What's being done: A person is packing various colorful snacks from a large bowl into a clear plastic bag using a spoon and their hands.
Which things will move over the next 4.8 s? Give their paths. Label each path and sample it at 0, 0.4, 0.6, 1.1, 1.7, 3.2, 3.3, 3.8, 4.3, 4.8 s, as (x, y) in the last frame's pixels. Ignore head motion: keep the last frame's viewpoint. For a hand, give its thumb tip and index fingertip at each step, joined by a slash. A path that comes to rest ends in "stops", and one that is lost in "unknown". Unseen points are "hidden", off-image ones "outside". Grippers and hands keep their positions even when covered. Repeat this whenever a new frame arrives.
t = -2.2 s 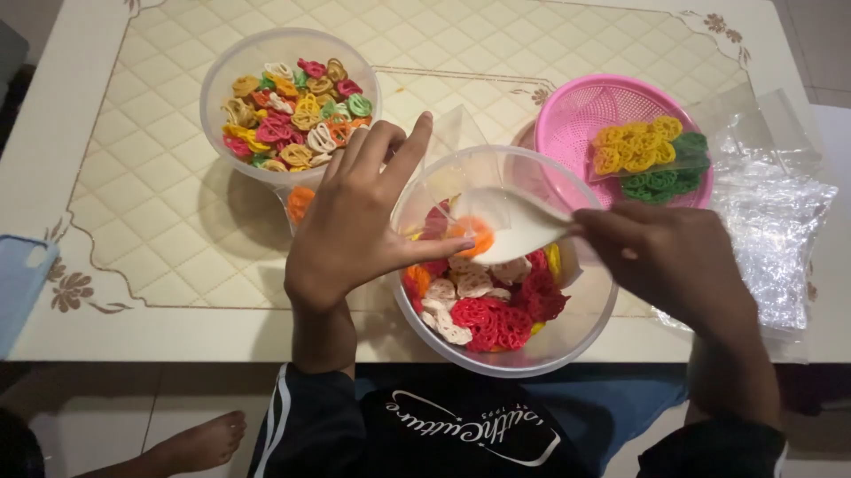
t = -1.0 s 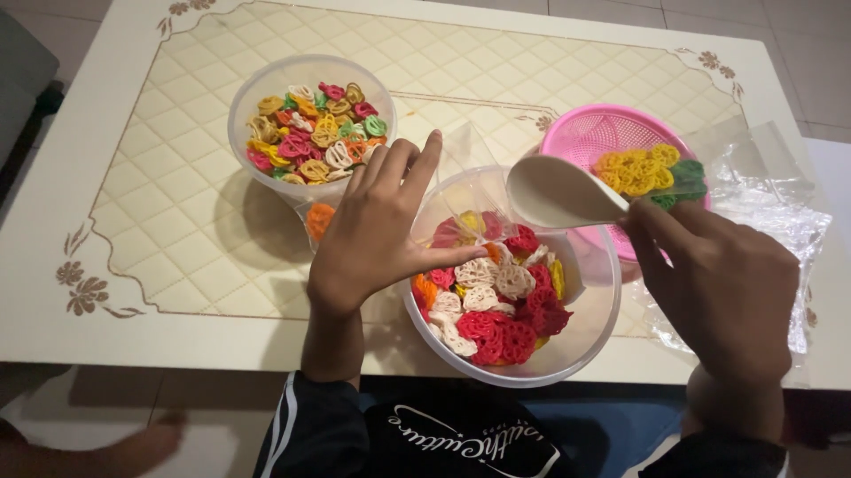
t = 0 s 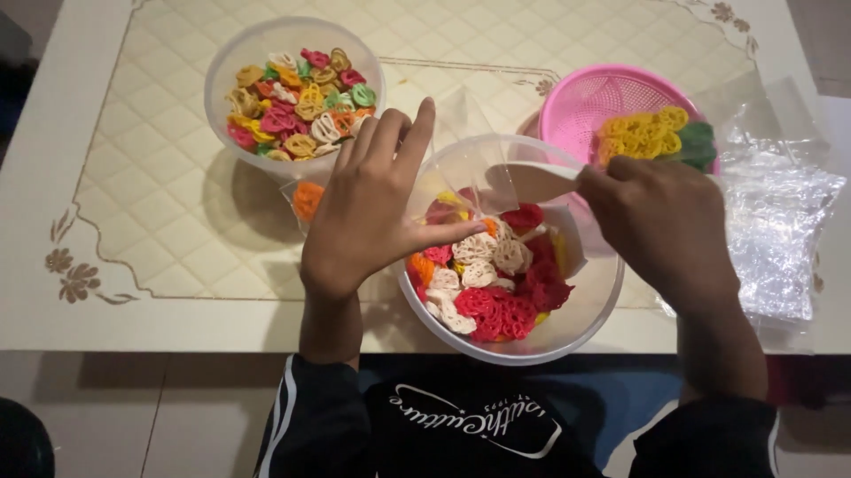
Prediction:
white plastic spoon: (543, 181) (522, 206) (517, 218) (523, 222) (503, 234) (488, 226) stops
right hand: (583, 189)/(597, 189) (555, 210)/(569, 214) (544, 212)/(549, 217) (577, 224)/(580, 221) (534, 221)/(562, 240) (519, 215)/(521, 224) (521, 217)/(518, 226) (525, 219)/(526, 219) stops

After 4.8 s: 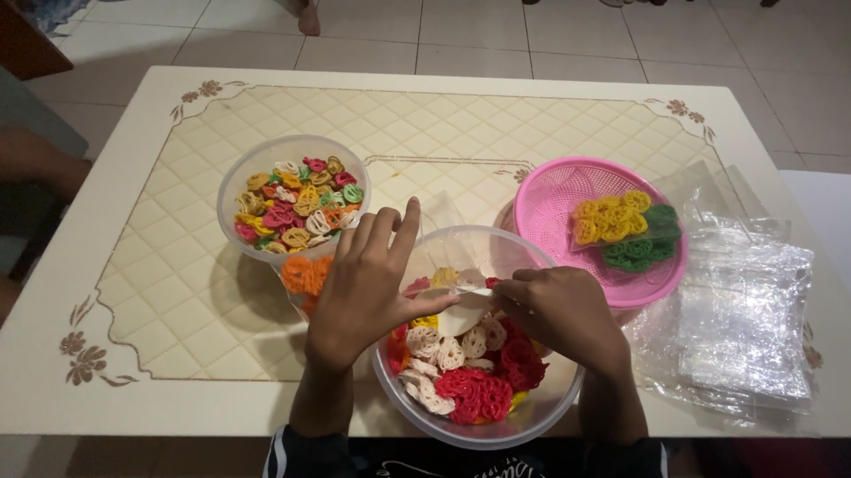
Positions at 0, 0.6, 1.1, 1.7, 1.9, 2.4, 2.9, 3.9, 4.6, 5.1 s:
white plastic spoon: (465, 308) (468, 309) (469, 306) (469, 311) (464, 308) (468, 319) (491, 290) (467, 340) (469, 345) (555, 283)
round orange snack: hidden hidden hidden hidden hidden hidden hidden (453, 367) (456, 377) (521, 287)
right hand: (502, 302)/(508, 303) (498, 300)/(502, 308) (499, 302)/(502, 303) (513, 300)/(523, 309) (505, 295)/(510, 309) (525, 308)/(543, 331) (536, 290)/(545, 294) (512, 332)/(485, 322) (503, 320)/(497, 310) (625, 268)/(613, 262)

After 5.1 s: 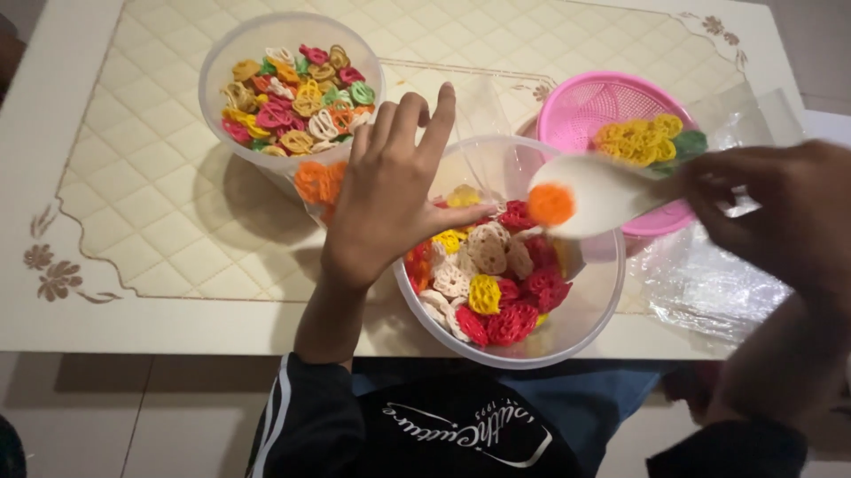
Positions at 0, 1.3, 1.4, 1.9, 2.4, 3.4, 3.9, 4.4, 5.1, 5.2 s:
white plastic spoon: (609, 194) (614, 146) stops
clear plastic bag of orange snacks: (399, 166) (440, 206) (440, 208) (535, 167) (549, 153) (541, 179) (526, 186) (527, 189) (533, 169) (534, 167)
left hand: (498, 210)/(446, 87) (568, 259)/(553, 182) (576, 262)/(551, 174) (507, 157)/(512, 133) (520, 222)/(514, 178) (529, 260)/(514, 226) (535, 257)/(496, 247) (542, 246)/(527, 232) (521, 242)/(512, 194) (523, 248)/(524, 192)
right hand: (674, 184)/(661, 177) (529, 297)/(519, 288) (533, 269)/(502, 243) (651, 125)/(580, 155) (561, 178)/(568, 157) (521, 279)/(526, 239) (521, 276)/(524, 235) (527, 259)/(508, 198) (525, 242)/(527, 157) (523, 250)/(533, 150)

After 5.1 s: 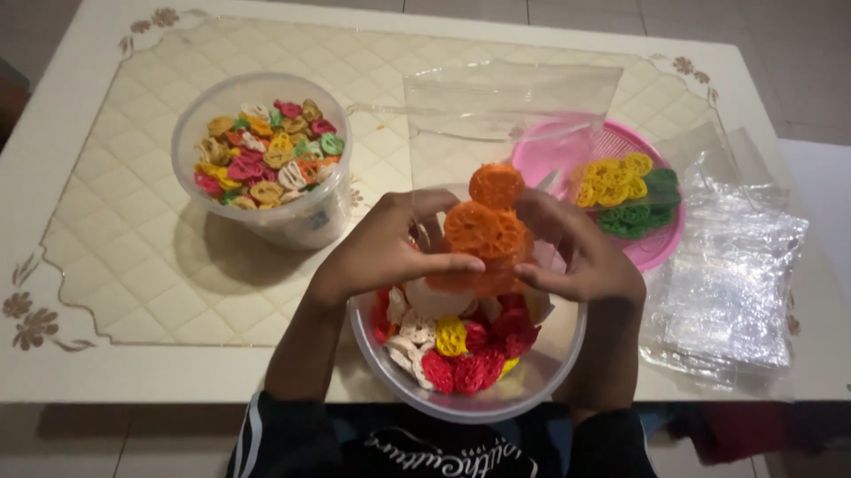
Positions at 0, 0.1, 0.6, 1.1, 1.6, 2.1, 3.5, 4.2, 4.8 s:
clear plastic bag of orange snacks: (495, 202) (495, 200) (482, 209) (482, 205) (506, 244) (501, 252) (507, 227) (491, 207) (469, 194)
left hand: (483, 274)/(476, 226) (485, 281)/(488, 225) (483, 292)/(488, 224) (477, 268)/(481, 223) (488, 318)/(477, 269) (479, 319)/(463, 275) (477, 293)/(478, 248) (474, 268)/(472, 237) (471, 248)/(475, 206)
right hand: (493, 273)/(489, 190) (489, 282)/(494, 184) (497, 272)/(495, 207) (492, 258)/(491, 209) (487, 315)/(502, 276) (486, 309)/(476, 271) (491, 293)/(477, 230) (486, 286)/(488, 243) (487, 280)/(504, 243)

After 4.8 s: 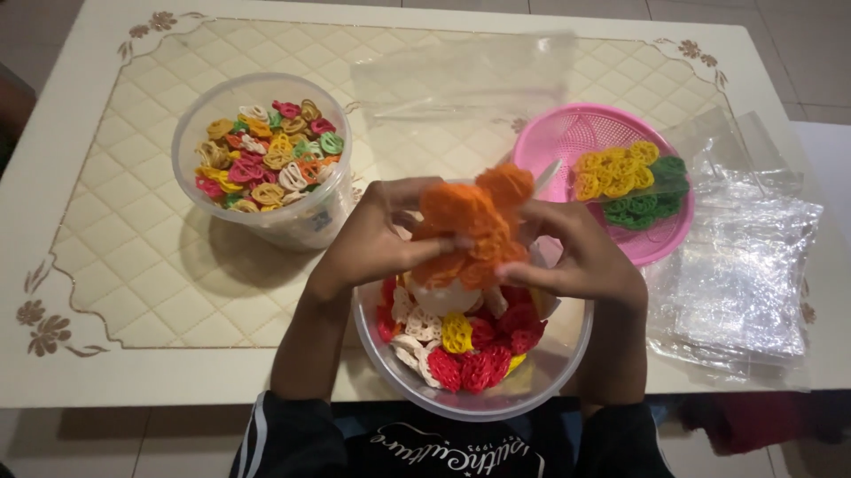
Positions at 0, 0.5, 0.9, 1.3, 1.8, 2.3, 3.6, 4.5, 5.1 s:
clear plastic bag of orange snacks: (469, 193) (468, 174) (470, 170) (462, 203) (488, 218) (518, 189) (501, 209) (509, 212) (520, 202)
left hand: (473, 248)/(476, 204) (483, 242)/(480, 197) (481, 243)/(478, 144) (479, 253)/(483, 203) (490, 267)/(511, 190) (483, 271)/(482, 150) (495, 270)/(439, 268) (491, 256)/(450, 264) (488, 262)/(499, 207)
right hand: (490, 279)/(506, 241) (491, 260)/(491, 176) (485, 253)/(485, 193) (488, 293)/(498, 262) (509, 258)/(549, 288) (500, 280)/(543, 247) (509, 275)/(524, 267) (525, 239)/(540, 254) (495, 265)/(511, 253)

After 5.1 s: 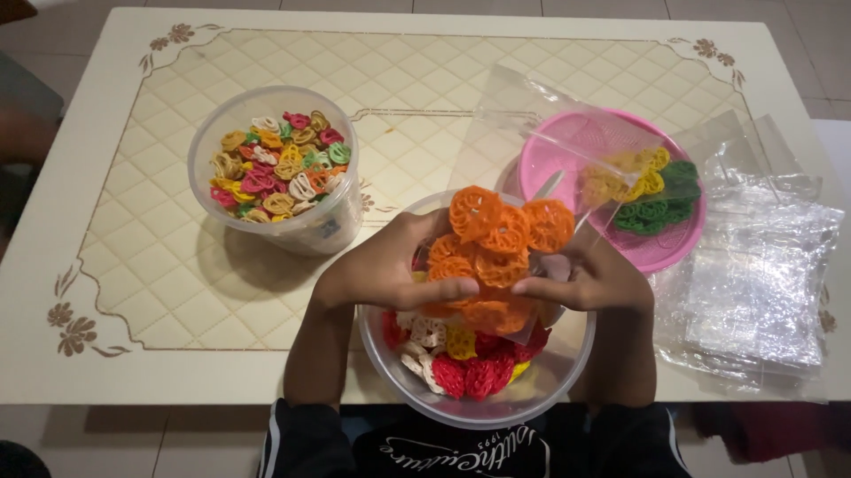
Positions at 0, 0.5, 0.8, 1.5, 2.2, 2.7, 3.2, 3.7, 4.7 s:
clear plastic bag of orange snacks: (516, 223) (506, 223) (499, 210) (495, 207) (522, 249) (524, 239) (521, 238) (519, 244) (501, 245)
left hand: (482, 285)/(495, 228) (480, 294)/(485, 184) (475, 277)/(467, 182) (473, 273)/(464, 209) (496, 316)/(481, 266) (491, 304)/(487, 252) (492, 286)/(482, 244) (490, 281)/(481, 248) (485, 283)/(472, 245)
right hand: (492, 285)/(508, 272) (488, 283)/(508, 277) (497, 266)/(510, 266) (497, 262)/(495, 241) (498, 302)/(492, 260) (516, 279)/(502, 243) (517, 279)/(513, 254) (505, 288)/(500, 255) (508, 268)/(505, 258)

